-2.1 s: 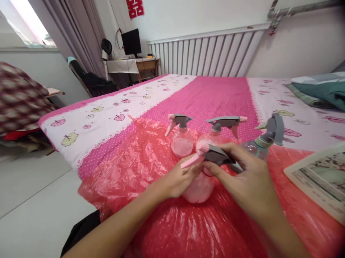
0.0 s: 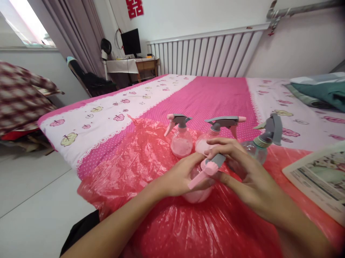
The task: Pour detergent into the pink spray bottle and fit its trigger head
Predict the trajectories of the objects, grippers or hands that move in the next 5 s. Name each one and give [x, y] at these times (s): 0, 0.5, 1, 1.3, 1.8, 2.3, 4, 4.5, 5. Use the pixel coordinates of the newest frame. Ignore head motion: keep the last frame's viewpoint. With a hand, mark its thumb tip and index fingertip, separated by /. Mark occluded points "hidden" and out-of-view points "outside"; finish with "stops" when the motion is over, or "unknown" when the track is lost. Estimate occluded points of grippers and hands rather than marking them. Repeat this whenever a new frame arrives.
grey and pink trigger head: [214, 163] [215, 161] [216, 164] [220, 164] [224, 156] [221, 151] hidden [265, 128] [216, 142]
left hand: [221, 183]/[218, 166] [219, 180]/[217, 161] [218, 178]/[217, 163] [217, 179]/[216, 164] [218, 178]/[214, 163] [219, 181]/[217, 161] [215, 182]/[210, 170] [217, 180]/[213, 167] [219, 184]/[217, 162]
right hand: [211, 167]/[207, 155] [214, 164]/[204, 146] [209, 180]/[202, 149] [201, 173]/[207, 162] [227, 163]/[228, 145] [227, 152]/[232, 142] unknown

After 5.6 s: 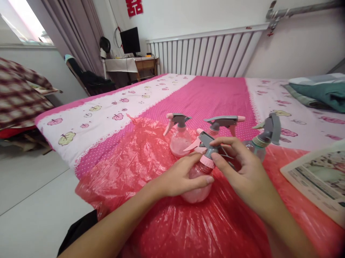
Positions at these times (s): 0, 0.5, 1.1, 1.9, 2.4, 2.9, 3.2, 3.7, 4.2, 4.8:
grey and pink trigger head: [209, 144] [209, 145] [216, 150] [221, 151] [222, 152] [221, 154] [220, 154] [214, 156] [208, 162] [210, 163]
left hand: [218, 181]/[212, 168] [217, 181]/[213, 168] [218, 183]/[218, 161] [220, 193]/[219, 153] [220, 204]/[216, 146] [219, 203]/[221, 152] [219, 203]/[220, 152] [220, 198]/[220, 156] [219, 195]/[223, 168] [220, 197]/[222, 162]
right hand: [212, 152]/[211, 146] [210, 157]/[208, 148] [216, 161]/[215, 137] [224, 152]/[222, 142] [225, 151]/[221, 141] [224, 154]/[223, 143] [222, 154]/[219, 145] [216, 158]/[213, 149] [203, 169]/[199, 148] [199, 171]/[196, 148]

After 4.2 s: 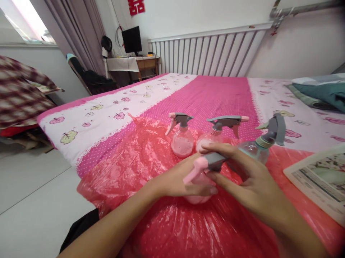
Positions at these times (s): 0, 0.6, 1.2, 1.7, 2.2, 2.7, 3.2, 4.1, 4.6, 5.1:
grey and pink trigger head: [211, 162] [214, 163] [215, 160] [217, 157] [224, 152] [222, 151] [217, 153] [221, 151] [214, 156] [213, 157]
left hand: [223, 196]/[226, 168] [224, 198]/[225, 162] [224, 198]/[231, 166] [221, 197]/[228, 163] [224, 191]/[215, 160] [218, 172]/[218, 163] [219, 174]/[221, 157] [218, 185]/[214, 162] [214, 185]/[216, 162] [216, 188]/[213, 164]
right hand: [206, 169]/[203, 148] [203, 171]/[199, 147] [210, 170]/[204, 145] [210, 169]/[206, 146] [208, 165]/[212, 155] [216, 162]/[214, 158] [214, 164]/[209, 158] [208, 169]/[211, 154] [206, 176]/[206, 159] [206, 175]/[207, 159]

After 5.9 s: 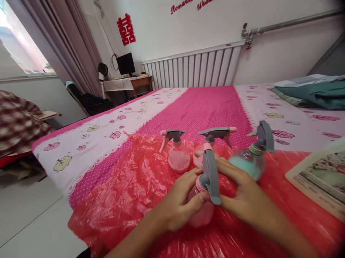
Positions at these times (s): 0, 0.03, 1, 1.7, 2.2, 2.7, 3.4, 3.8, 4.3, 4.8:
grey and pink trigger head: [210, 174] [210, 174] [210, 172] [211, 166] [213, 164] [209, 166] [217, 157] [227, 153] [203, 163] [210, 166]
left hand: [217, 195]/[221, 175] [216, 195]/[221, 175] [216, 198]/[221, 182] [216, 204]/[217, 188] [221, 210]/[222, 182] [220, 208]/[219, 190] [223, 209]/[217, 187] [225, 210]/[219, 188] [218, 207]/[219, 194] [221, 204]/[221, 183]
right hand: [198, 190]/[194, 172] [198, 189]/[194, 173] [201, 186]/[194, 174] [200, 185]/[197, 174] [201, 182]/[203, 178] [199, 185]/[201, 173] [207, 171]/[207, 167] [215, 169]/[218, 163] [194, 183]/[201, 175] [208, 178]/[205, 180]

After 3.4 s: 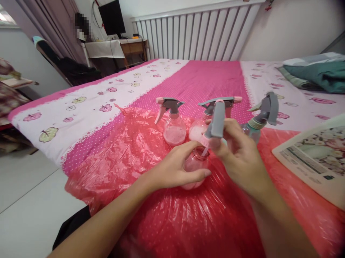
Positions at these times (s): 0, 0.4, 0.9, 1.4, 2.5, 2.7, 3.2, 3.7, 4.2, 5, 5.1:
grey and pink trigger head: [217, 122] [229, 116] [200, 130] [207, 133] [210, 135] [209, 129] [214, 121] [203, 132] [207, 136] [212, 127] [208, 129]
left hand: [213, 173]/[210, 155] [216, 174]/[212, 156] [209, 172]/[212, 161] [212, 169]/[214, 151] [209, 156]/[219, 149] [216, 172]/[218, 149] [214, 171]/[211, 156] [214, 172]/[219, 150] [213, 174]/[219, 150] [212, 172]/[211, 157] [211, 172]/[210, 156]
right hand: [205, 136]/[203, 134] [214, 132]/[216, 130] [189, 149]/[196, 143] [205, 143]/[199, 147] [199, 152]/[196, 143] [198, 145]/[198, 140] [203, 139]/[204, 132] [195, 151]/[196, 143] [198, 151]/[198, 147] [198, 146]/[203, 140] [197, 148]/[203, 141]

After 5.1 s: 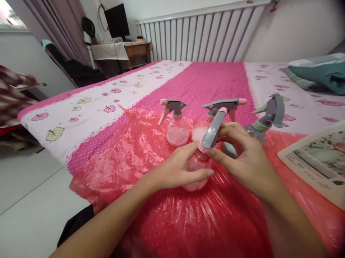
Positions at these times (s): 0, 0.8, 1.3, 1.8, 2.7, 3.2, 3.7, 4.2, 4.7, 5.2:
translucent pink spray bottle: [196, 173] [197, 172] [199, 169] [197, 166] [188, 171] [190, 167] [189, 168] [193, 162] [191, 163] [194, 160]
grey and pink trigger head: [212, 130] [224, 129] [239, 127] [244, 137] [242, 140] [226, 138] [225, 141] [261, 131] [256, 131] [261, 127]
left hand: [215, 174]/[214, 158] [219, 178]/[216, 155] [211, 196]/[212, 144] [211, 193]/[209, 141] [205, 193]/[195, 154] [209, 191]/[207, 145] [185, 198]/[199, 151] [188, 192]/[205, 141] [188, 189]/[203, 141] [197, 183]/[206, 136]
right hand: [201, 149]/[207, 142] [205, 146]/[221, 142] [215, 150]/[255, 103] [213, 153]/[251, 120] [211, 156]/[251, 123] [205, 157]/[232, 125] [205, 160]/[229, 123] [230, 148]/[267, 111] [227, 151]/[262, 115] [228, 146]/[284, 90]

